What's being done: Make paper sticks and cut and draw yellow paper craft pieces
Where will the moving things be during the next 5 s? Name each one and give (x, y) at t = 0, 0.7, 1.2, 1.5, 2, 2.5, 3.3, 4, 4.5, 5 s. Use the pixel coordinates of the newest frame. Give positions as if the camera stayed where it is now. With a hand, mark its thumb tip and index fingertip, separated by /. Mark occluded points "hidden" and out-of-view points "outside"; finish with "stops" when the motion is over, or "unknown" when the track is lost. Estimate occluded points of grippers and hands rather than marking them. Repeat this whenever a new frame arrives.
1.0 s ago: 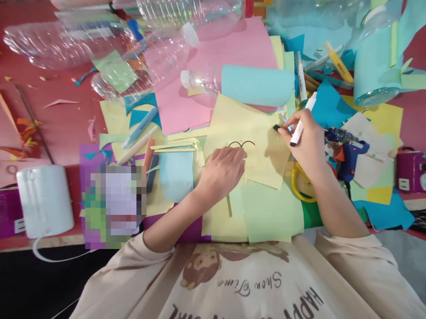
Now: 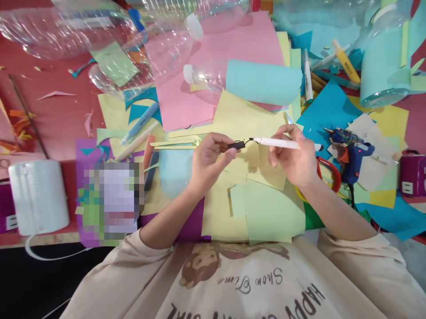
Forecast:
white marker pen: (278, 143) (277, 154) (277, 157) (263, 156) (188, 94) (189, 111) stops
black marker cap: (236, 145) (244, 156) (244, 157) (227, 156) (169, 123) (176, 131) stops
small yellow paper piece: (252, 155) (252, 155) (252, 155) (252, 155) (252, 155) (257, 149) (249, 172) (238, 156) (241, 161) (235, 158)
red and yellow scissors: (318, 167) (318, 167) (318, 167) (318, 167) (318, 167) (318, 167) (318, 167) (305, 159) (332, 178) (280, 190)
left hand: (238, 149)/(230, 145) (243, 155)/(241, 153) (244, 157)/(244, 155) (246, 157)/(244, 154) (173, 116)/(172, 106) (217, 138)/(230, 147) (257, 172)/(260, 180) (242, 152)/(250, 167) (245, 157)/(251, 173) (238, 154)/(246, 173)
right hand: (297, 131)/(278, 137) (273, 147)/(269, 155) (271, 152)/(273, 160) (253, 177)/(254, 151) (251, 165)/(249, 160) (269, 150)/(267, 154) (260, 158)/(262, 165) (305, 174)/(313, 151) (333, 194)/(322, 175) (297, 206)/(269, 197)

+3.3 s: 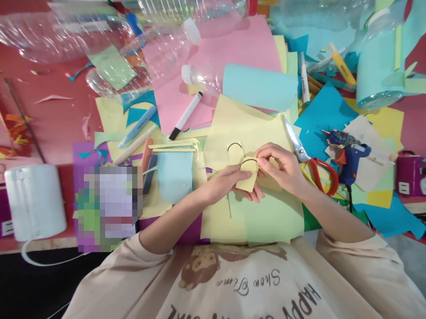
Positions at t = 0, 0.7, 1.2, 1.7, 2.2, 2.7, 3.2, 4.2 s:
small yellow paper piece: (248, 175) (235, 158) (239, 164) (233, 161) stops
red and yellow scissors: (308, 160) (303, 160) (329, 180) (277, 193) (264, 187) (265, 189) (266, 187) (272, 187)
left hand: (256, 174)/(258, 182) (240, 155)/(249, 169) (244, 159)/(250, 175) (236, 157)/(244, 175) (237, 157)/(247, 173) (237, 157)/(245, 174) (237, 157)/(246, 175) (239, 157)/(250, 169)
right hand: (258, 160)/(260, 168) (303, 175)/(311, 152) (331, 196)/(320, 177) (295, 208)/(267, 199) (277, 197)/(257, 197) (274, 200)/(254, 193) (276, 197)/(255, 191) (282, 201)/(263, 193)

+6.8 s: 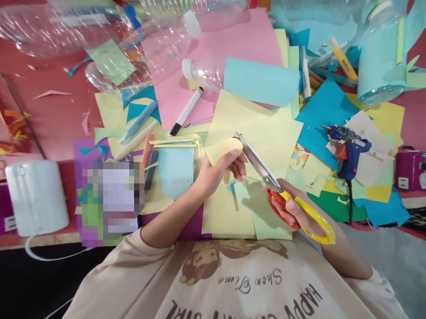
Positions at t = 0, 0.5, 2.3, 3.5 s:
small yellow paper piece: (224, 151) (227, 156) (226, 142) (210, 134)
red and yellow scissors: (274, 185) (272, 185) (278, 185) (297, 173)
left hand: (239, 150)/(243, 163) (243, 157)/(247, 170) (236, 152)/(241, 167) (223, 131)/(232, 146)
right hand: (282, 201)/(264, 194) (288, 201)/(259, 192) (292, 202)/(268, 193) (325, 183)/(282, 179)

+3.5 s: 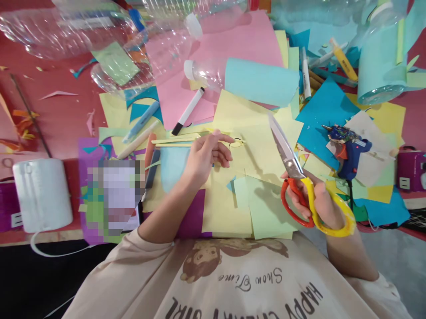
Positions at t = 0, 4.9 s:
red and yellow scissors: (296, 172) (282, 176)
left hand: (224, 131)/(232, 145) (241, 159)/(246, 150)
right hand: (324, 181)/(282, 178) (298, 198)/(273, 185)

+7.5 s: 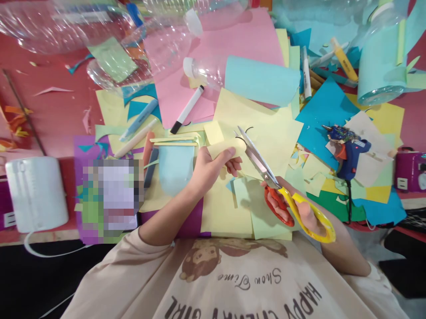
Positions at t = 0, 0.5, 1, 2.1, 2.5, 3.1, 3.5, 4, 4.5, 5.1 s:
small yellow paper piece: (214, 133) (214, 133) (214, 133) (214, 133) (214, 133) (214, 133) (214, 133) (214, 133) (214, 133) (205, 124)
small yellow paper piece: (228, 151) (229, 152) (228, 150) (226, 146) (224, 144) (223, 141) (238, 152) (247, 159) (250, 156) (259, 150)
red and yellow scissors: (273, 183) (275, 182) (276, 182) (276, 184) (276, 185) (286, 178) (293, 151) (299, 149) stops
left hand: (235, 148)/(237, 162) (238, 152)/(238, 165) (236, 150)/(237, 162) (232, 146)/(233, 159) (229, 145)/(231, 161) (229, 141)/(232, 158) (245, 154)/(231, 171) (252, 162)/(235, 179) (234, 152)/(232, 153) (205, 127)/(207, 124)

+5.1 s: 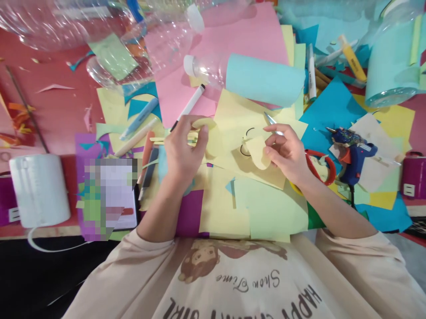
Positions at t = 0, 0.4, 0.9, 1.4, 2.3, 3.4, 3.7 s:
small yellow paper piece: (205, 125) (239, 135) (233, 129) (239, 131) (254, 129) (252, 131) (251, 131)
small yellow paper piece: (260, 152) (266, 155) (259, 155) (252, 157) (250, 164) (249, 168) (249, 168)
left hand: (206, 128)/(208, 125) (232, 132)/(233, 130) (229, 134)/(225, 134) (247, 141)/(234, 143) (250, 153)/(232, 143) (247, 157)/(253, 151) (248, 157)/(255, 149)
right hand: (264, 149)/(265, 133) (269, 149)/(268, 146) (266, 154)/(263, 153) (260, 153)/(251, 152) (258, 155)/(251, 141) (256, 157)/(252, 144) (256, 157)/(252, 144)

